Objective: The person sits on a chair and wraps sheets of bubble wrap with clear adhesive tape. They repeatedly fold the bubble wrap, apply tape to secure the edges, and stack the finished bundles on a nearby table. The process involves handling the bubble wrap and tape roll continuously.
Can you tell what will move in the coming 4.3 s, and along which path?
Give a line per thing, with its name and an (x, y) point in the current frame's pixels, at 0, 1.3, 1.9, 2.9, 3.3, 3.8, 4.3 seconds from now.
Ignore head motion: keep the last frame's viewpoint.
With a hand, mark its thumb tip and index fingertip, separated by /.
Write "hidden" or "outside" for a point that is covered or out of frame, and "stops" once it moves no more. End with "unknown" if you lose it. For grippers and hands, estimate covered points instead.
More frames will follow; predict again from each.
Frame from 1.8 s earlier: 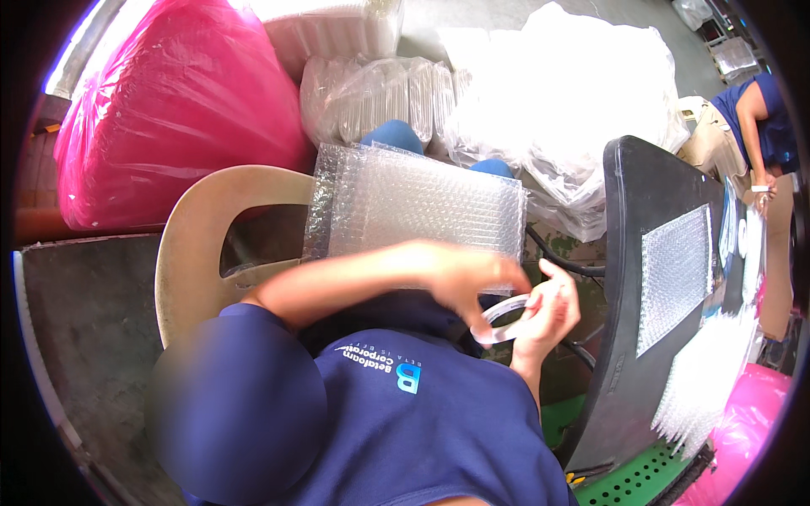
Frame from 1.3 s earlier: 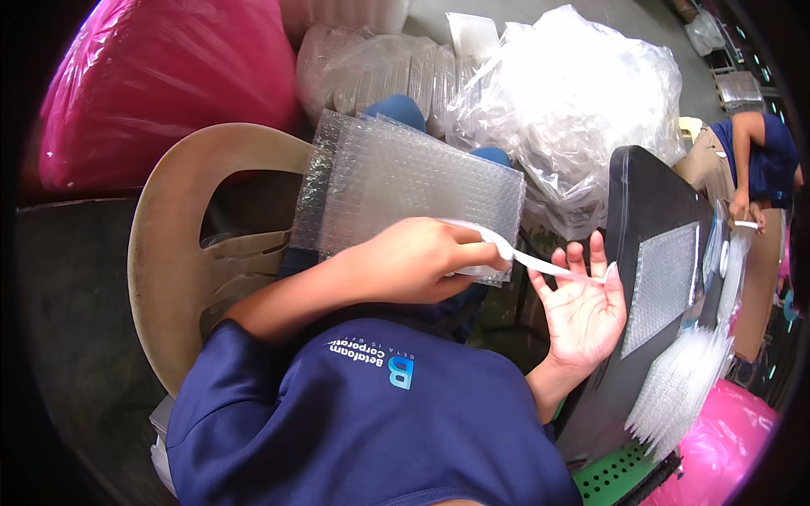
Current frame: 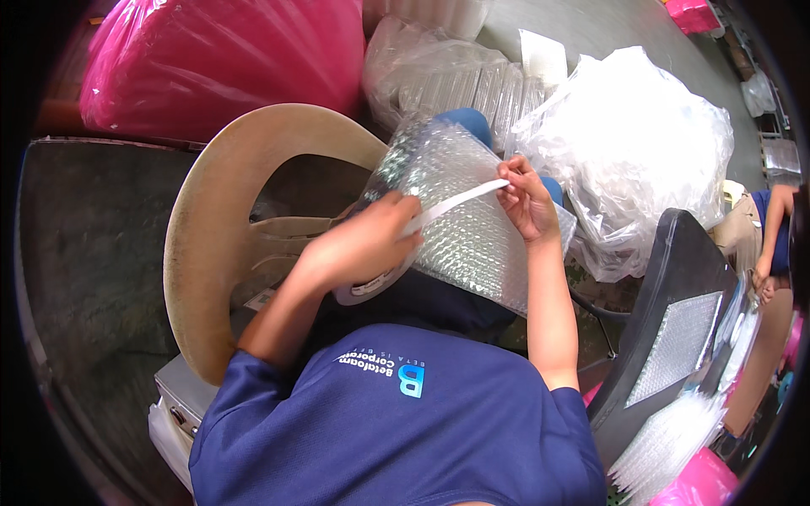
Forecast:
white tape roll: (377, 268) (406, 259) (407, 259) (415, 232) (417, 238) (420, 240) hidden
clear bubble wrap pouch: (462, 215) (462, 215) (462, 215) (508, 205) (510, 215) stops
left hand: (418, 237)/(410, 222) (427, 219)/(419, 234) (424, 221)/(417, 235) (422, 207)/(402, 186) (429, 207)/(414, 198) (433, 211)/(421, 215) (430, 224)/(419, 204)
right hand: (515, 173)/(511, 163) (468, 141)/(481, 111) (462, 144)/(490, 106) (512, 120)/(518, 125) (535, 125)/(542, 128) (543, 128)/(552, 136) (543, 117)/(550, 120)

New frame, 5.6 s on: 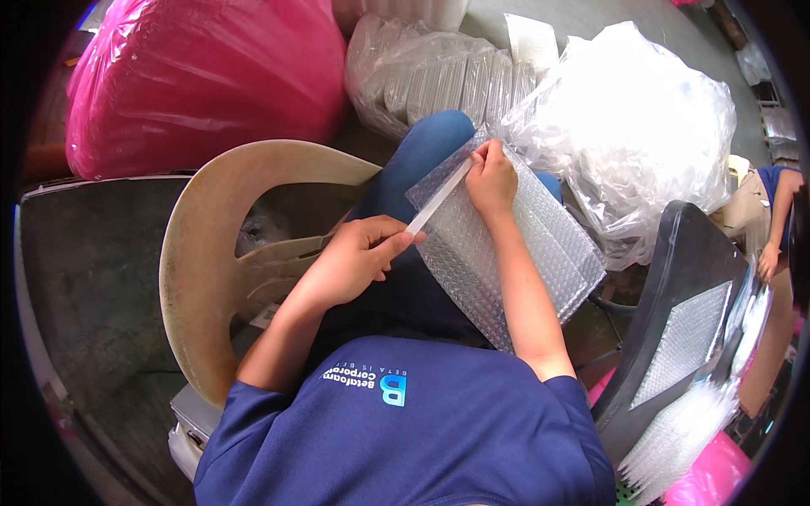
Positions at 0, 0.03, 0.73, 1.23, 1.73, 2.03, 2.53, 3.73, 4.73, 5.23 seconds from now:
white tape roll: hidden hidden (369, 281) (370, 272) (367, 271) (364, 267) (377, 253) (386, 259) (360, 231) (345, 214)
clear bubble wrap pouch: (509, 240) (509, 240) (507, 240) (507, 244) (504, 242) (503, 241) (521, 253) (510, 252) (502, 247) (507, 238)
left hand: (410, 234)/(418, 242) (411, 235)/(419, 242) (402, 235)/(418, 239) (401, 225)/(397, 237) (393, 224)/(381, 232) (393, 216)/(383, 225) (421, 222)/(415, 223) (400, 233)/(396, 240) (397, 219)/(396, 218) (364, 169)/(366, 133)
right hand: (474, 153)/(480, 153) (474, 153)/(480, 153) (475, 153)/(481, 153) (475, 153)/(481, 153) (477, 153)/(483, 154) (486, 151)/(491, 150) (518, 153)/(519, 151) (443, 188)/(451, 175) (411, 221)/(411, 216) (473, 189)/(466, 171)

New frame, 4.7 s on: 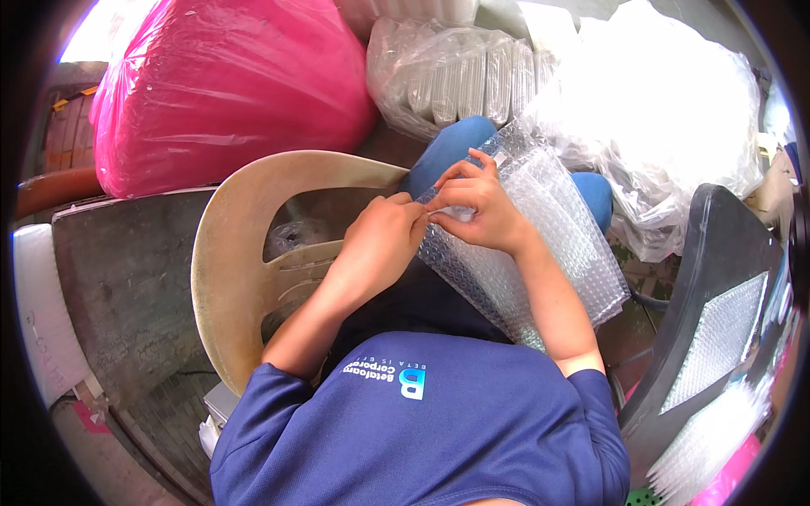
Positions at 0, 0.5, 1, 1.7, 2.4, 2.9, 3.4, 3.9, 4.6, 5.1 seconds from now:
white tape roll: (383, 233) (365, 218) (411, 183) (397, 183) (386, 183) stops
strip of white tape: hidden (488, 184) (499, 175) (496, 174) (495, 178) (450, 202) (452, 209) stops
left hand: (419, 219)/(419, 219) (380, 173)/(379, 138) (421, 164)/(369, 96) (427, 182)/(441, 136) (492, 172)/(478, 144) (406, 222)/(409, 220) (416, 238)/(408, 231) (423, 239)/(399, 226) (423, 236)/(405, 229) (421, 242)/(406, 234)
right hand: (434, 220)/(433, 215) (488, 185)/(481, 167) (561, 167)/(521, 147) (537, 160)/(509, 141) (519, 174)/(481, 155) (488, 173)/(474, 170) (489, 172)/(484, 172) (492, 168)/(489, 168) (483, 169)/(479, 166) (443, 233)/(440, 205)

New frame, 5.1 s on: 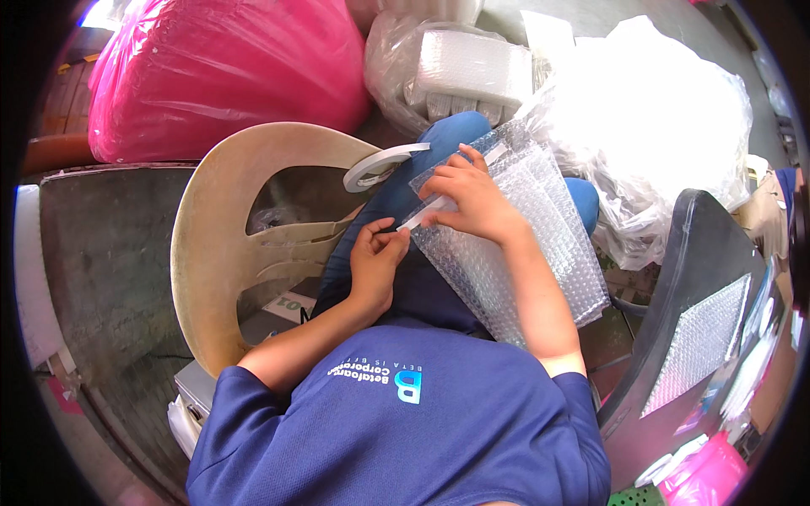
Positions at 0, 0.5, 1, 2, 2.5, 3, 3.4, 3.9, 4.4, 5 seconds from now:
clear bubble wrap pouch: (511, 234) (518, 235) (538, 234) (533, 237) (532, 236) (538, 238) (540, 233) stops
strip of white tape: (443, 196) (452, 193) (508, 130) (496, 138) (492, 138) (492, 139) (515, 130) stops
left hand: (404, 231)/(390, 222) (439, 240)/(386, 181) (469, 145)/(460, 131) (453, 147)/(448, 154) (452, 143)/(444, 149) (452, 143)/(443, 148) (450, 154)/(446, 151) (450, 150)/(446, 143) (448, 145)/(445, 148) (443, 138)/(442, 143)
right hand: (427, 223)/(426, 195) (463, 202)/(470, 170) (506, 165)/(518, 144) (489, 174)/(503, 142) (488, 173)/(496, 139) (480, 163)/(478, 142) (460, 145)/(455, 139) (461, 147)/(461, 146) (463, 149)/(459, 143) (460, 147)/(457, 140)

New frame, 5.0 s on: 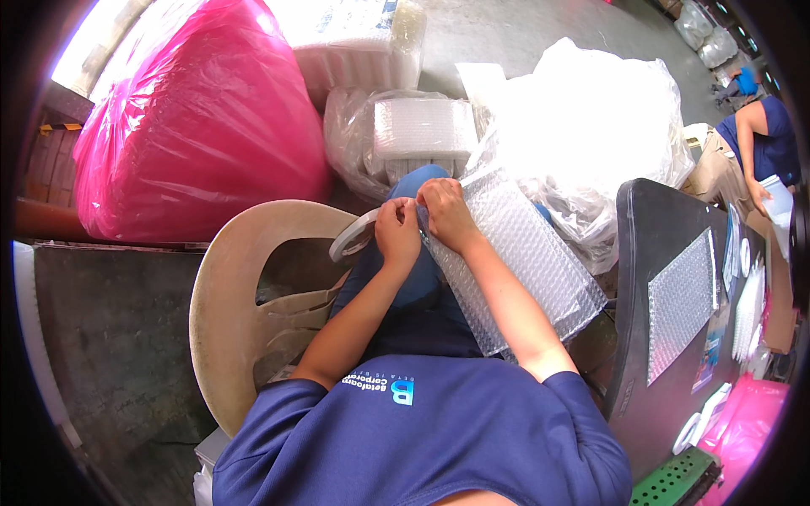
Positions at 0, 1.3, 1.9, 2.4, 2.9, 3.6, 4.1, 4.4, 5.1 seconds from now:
clear bubble wrap pouch: (509, 261) (486, 260) (497, 256) (662, 314) (673, 326) stops
clear bubble wrap pouch: hidden (573, 314) (573, 314) (484, 282) (473, 282) stops
strip of white tape: (471, 180) (487, 186) (533, 190) (714, 292) (723, 315) stops
left hand: (408, 200)/(408, 205) (431, 219)/(382, 171) (482, 239)/(490, 188) (450, 229)/(452, 192) (509, 222)/(528, 205) (499, 230)/(523, 226) (537, 248)/(525, 206) (536, 261)/(519, 195) (528, 273)/(535, 241)
right hand: (425, 204)/(421, 199) (519, 189)/(534, 190) (569, 213)/(575, 221) (720, 335)/(728, 334) (560, 248)/(565, 248) (571, 230)/(562, 228) (561, 257)/(542, 240) (549, 260)/(537, 257) (545, 297)/(550, 293)

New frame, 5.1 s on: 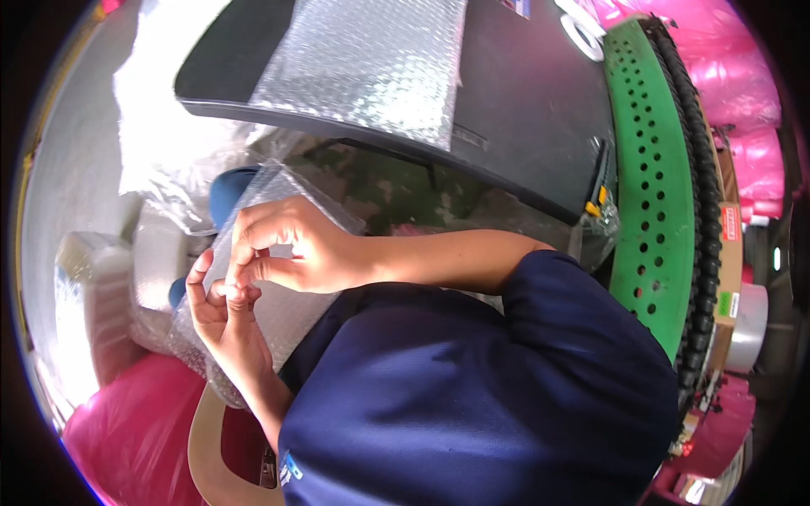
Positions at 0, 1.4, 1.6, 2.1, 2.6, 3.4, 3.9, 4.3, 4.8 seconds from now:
white tape roll: (215, 396) (215, 396) (197, 398) (149, 401) (144, 467) (165, 388) (306, 203) (296, 253) (369, 251)
clear bubble wrap pouch: (281, 285) (281, 285) (263, 293) (272, 273) (209, 297) (206, 317) (261, 283) (255, 308) (255, 308)
left hand: (228, 282)/(208, 250) (195, 366)/(194, 362) (221, 368)/(221, 366) (158, 400)/(133, 395) (147, 464)/(134, 466) (160, 375)/(157, 351) (269, 244)/(237, 226) (254, 249)/(256, 236) (218, 213)/(213, 200)
right hand: (246, 279)/(238, 279) (408, 218)/(401, 194) (287, 245)/(283, 164) (301, 218)/(293, 165) (188, 171)/(181, 177) (232, 391)/(172, 322) (354, 215)/(342, 221) (357, 249)/(340, 260) (367, 268)/(381, 253)

